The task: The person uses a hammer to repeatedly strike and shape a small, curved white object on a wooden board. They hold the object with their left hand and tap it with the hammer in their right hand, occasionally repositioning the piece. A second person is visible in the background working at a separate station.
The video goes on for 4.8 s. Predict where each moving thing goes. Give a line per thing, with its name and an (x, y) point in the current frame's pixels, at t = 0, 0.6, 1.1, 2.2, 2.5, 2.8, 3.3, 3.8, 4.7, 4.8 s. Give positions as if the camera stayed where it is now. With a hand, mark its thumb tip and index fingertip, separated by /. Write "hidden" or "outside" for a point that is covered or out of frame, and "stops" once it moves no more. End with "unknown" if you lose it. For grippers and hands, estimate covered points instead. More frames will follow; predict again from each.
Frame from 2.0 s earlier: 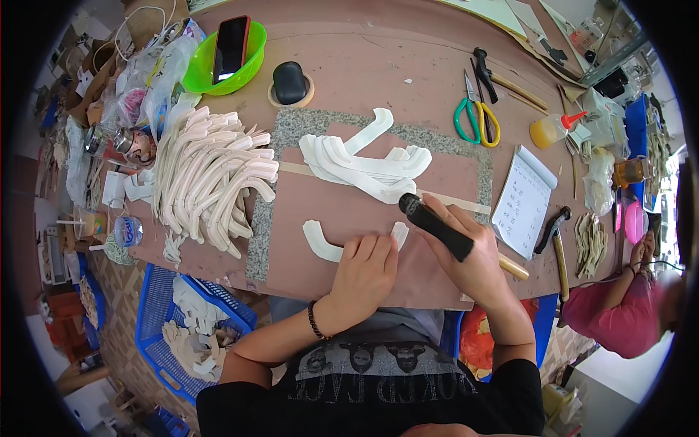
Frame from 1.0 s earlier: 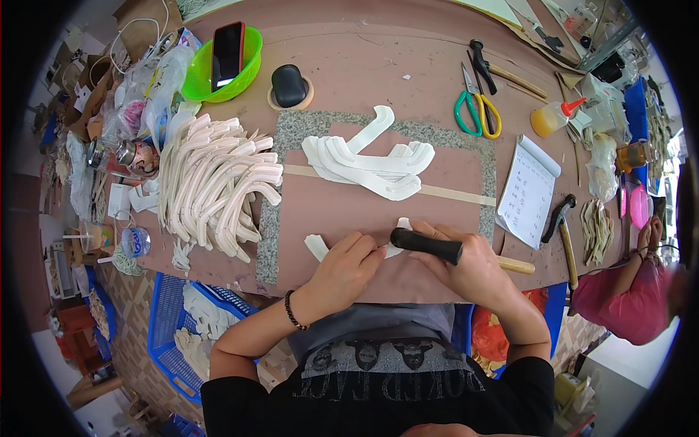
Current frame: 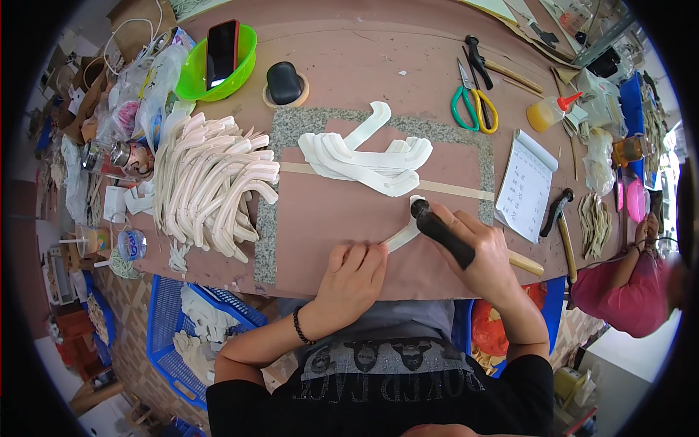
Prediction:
black-headed hammer with wooden handle: (457, 245) (437, 262) (443, 249) (436, 284) (430, 283) (426, 278) (428, 259) (466, 269) (468, 244) (469, 248)
curved white leather strip: (387, 247) (379, 253) (384, 249) (417, 234) (416, 236) (415, 236) (418, 229) (371, 265) (352, 246) (359, 256)
left hand: (373, 273)/(380, 246) (355, 278)/(365, 258) (349, 269)/(361, 256) (360, 283)/(377, 266) (355, 280)/(370, 264) (360, 284)/(369, 270) (371, 293)/(376, 276) (394, 240)/(406, 227) (398, 226)/(407, 219) (391, 234)/(401, 227)
right hand: (433, 242)/(432, 203) (415, 262)/(400, 222) (429, 262)/(409, 223) (424, 285)/(412, 244) (416, 288)/(399, 248) (406, 286)/(396, 245) (408, 261)/(392, 226) (437, 277)/(437, 238) (435, 254)/(440, 224) (438, 254)/(442, 226)

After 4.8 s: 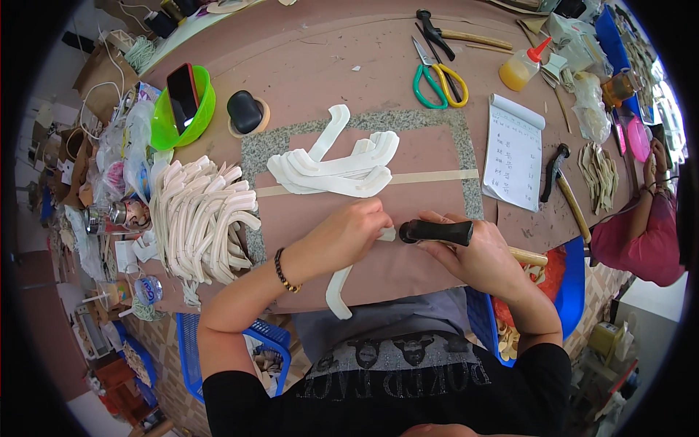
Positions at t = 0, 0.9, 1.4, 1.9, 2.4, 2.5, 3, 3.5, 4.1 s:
black-headed hammer with wooden handle: (457, 235) (445, 236) (433, 237) (420, 231) (412, 232) (413, 230) (407, 232) (403, 237) (412, 228)
curved white leather strip: (349, 262) (348, 274) (345, 278) (349, 281) (349, 283) (350, 281) (351, 279) (350, 280) (354, 269)
left hand: (378, 234)/(386, 225) (368, 252)/(379, 239) (364, 254)/(374, 241) (363, 253)/(366, 243) (358, 256)/(361, 246) (356, 260)/(360, 245) (357, 254)/(354, 244) (358, 256)/(355, 243) (360, 256)/(360, 246)
right hand: (425, 247)/(425, 217) (417, 245)/(406, 204) (413, 244)/(397, 206) (400, 243)/(386, 208) (392, 244)/(378, 210) (392, 241)/(376, 205) (386, 246)/(375, 210) (383, 251)/(369, 218) (386, 242)/(376, 205)

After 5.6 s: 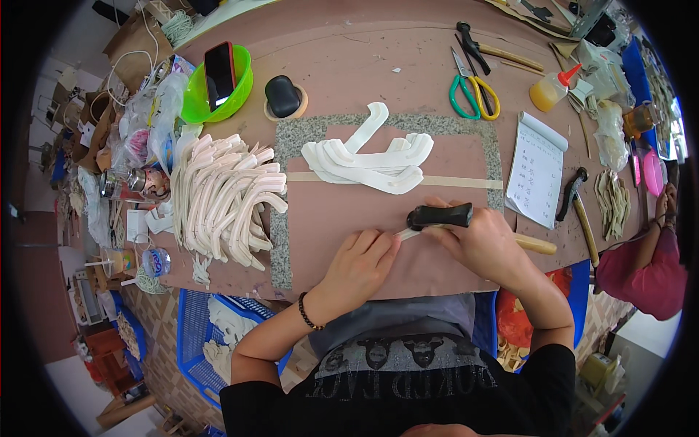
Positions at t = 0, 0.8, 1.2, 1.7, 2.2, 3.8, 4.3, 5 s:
black-headed hammer with wooden handle: (459, 219) (429, 236) (443, 234) (432, 261) (425, 252) (410, 254) (415, 249) (407, 269)
curved white leather strip: (400, 237) (377, 250) (394, 242) (408, 253) (408, 257) (403, 261) (402, 259) (394, 266)
left hand: (384, 262)/(397, 238) (367, 277)/(372, 252) (367, 264)/(372, 252) (368, 266)/(377, 257) (368, 264)/(367, 254) (364, 271)/(366, 260) (360, 279)/(368, 265) (374, 295)/(368, 275)
right hand: (435, 237)/(428, 201) (416, 248)/(393, 218) (421, 247)/(409, 212) (420, 269)/(398, 232) (399, 263)/(393, 229) (397, 262)/(380, 232) (394, 256)/(382, 229) (389, 277)/(362, 245)

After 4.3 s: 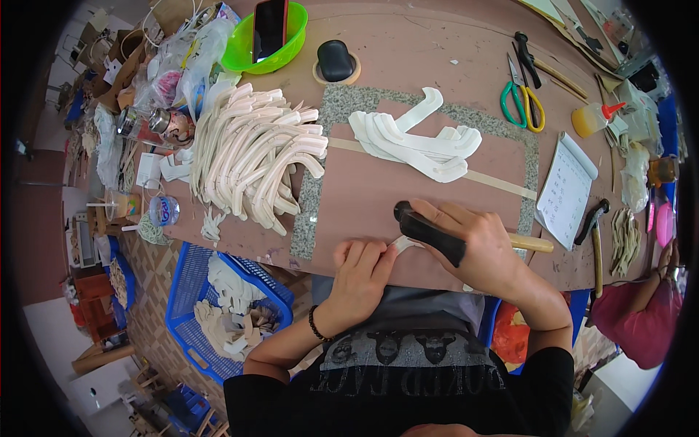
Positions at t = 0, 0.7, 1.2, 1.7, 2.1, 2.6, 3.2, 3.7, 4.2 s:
black-headed hammer with wooden handle: (448, 241) (440, 260) (464, 232) (513, 216) (513, 214) (510, 218) (454, 169) (451, 168) (521, 209)
curved white leather strip: (433, 249) (419, 256) (432, 252) (426, 262) (272, 168) stops
curved white leather strip: (412, 157) (412, 157) (412, 157) (412, 157) (412, 157) (413, 150) (421, 138) (384, 36) (385, 239)
left hand: (383, 263)/(395, 250) (393, 282)/(391, 259) (397, 284)/(394, 264) (422, 256)/(419, 246) (307, 175)/(300, 156) (425, 153)/(435, 145) (428, 147)/(430, 138) (378, 51)/(377, 46) (433, 255)/(418, 234)
right hand: (426, 245)/(419, 215) (419, 265)/(400, 227) (437, 245)/(433, 216) (483, 227)/(489, 202) (482, 224)/(489, 202) (478, 228)/(483, 201) (433, 195)/(436, 179) (433, 190)/(439, 178) (495, 216)/(497, 192)

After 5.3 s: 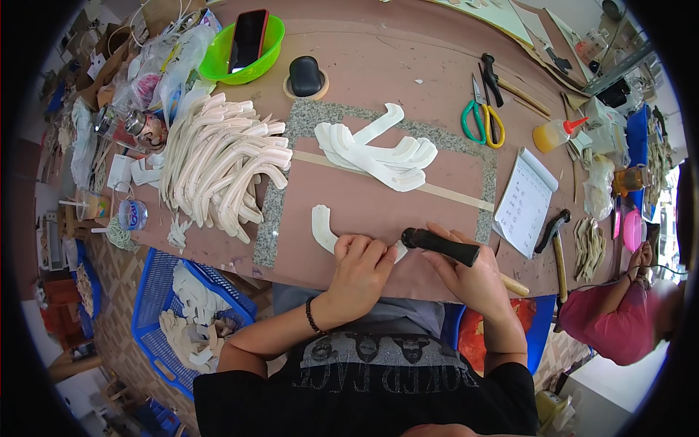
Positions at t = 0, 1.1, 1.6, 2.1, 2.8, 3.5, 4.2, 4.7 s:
black-headed hammer with wooden handle: (457, 252) (434, 269) (478, 240) (471, 240) (478, 245) (453, 263) (436, 272) (430, 279)
curved white leather strip: (352, 253) (349, 263) (385, 251) (383, 249) (401, 250) (394, 259) (391, 259) (400, 246)
left hand: (386, 265)/(394, 249) (365, 274)/(376, 260) (403, 260)/(411, 241) (380, 265)/(392, 243) (399, 269)/(407, 243) (382, 283)/(383, 263) (360, 284)/(370, 272) (348, 281)/(353, 271)
right hand: (426, 256)/(429, 226) (412, 271)/(404, 237) (452, 234)/(460, 202) (446, 248)/(445, 213) (455, 239)/(460, 208) (425, 268)/(424, 234) (423, 277)/(413, 238) (413, 289)/(396, 250)

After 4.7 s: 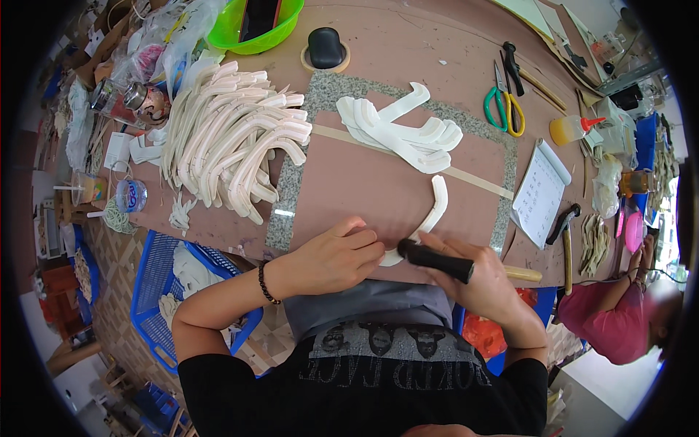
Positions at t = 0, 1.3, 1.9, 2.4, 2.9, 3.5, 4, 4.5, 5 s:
black-headed hammer with wooden handle: (453, 265) (423, 256) (456, 272) (481, 245) (479, 228) (472, 220) (458, 223) (449, 217) (444, 218)
curved white leather strip: (422, 231) (417, 221) (399, 252) (379, 238) (375, 245) (378, 245) (380, 249) stops
left hand: (366, 265)/(372, 255) (362, 275)/(366, 264) (408, 216)/(415, 201) (419, 214)/(424, 208) (407, 226)/(419, 217) (397, 223)/(407, 215) (393, 222)/(397, 214) (392, 226)/(395, 216) (389, 224)/(391, 207)
right hand: (435, 276)/(421, 235) (409, 260)/(385, 214) (426, 281)/(427, 243) (451, 247)/(458, 216) (453, 232)/(459, 198) (447, 224)/(448, 191) (440, 225)/(437, 191) (426, 224)/(428, 195) (421, 225)/(421, 196)

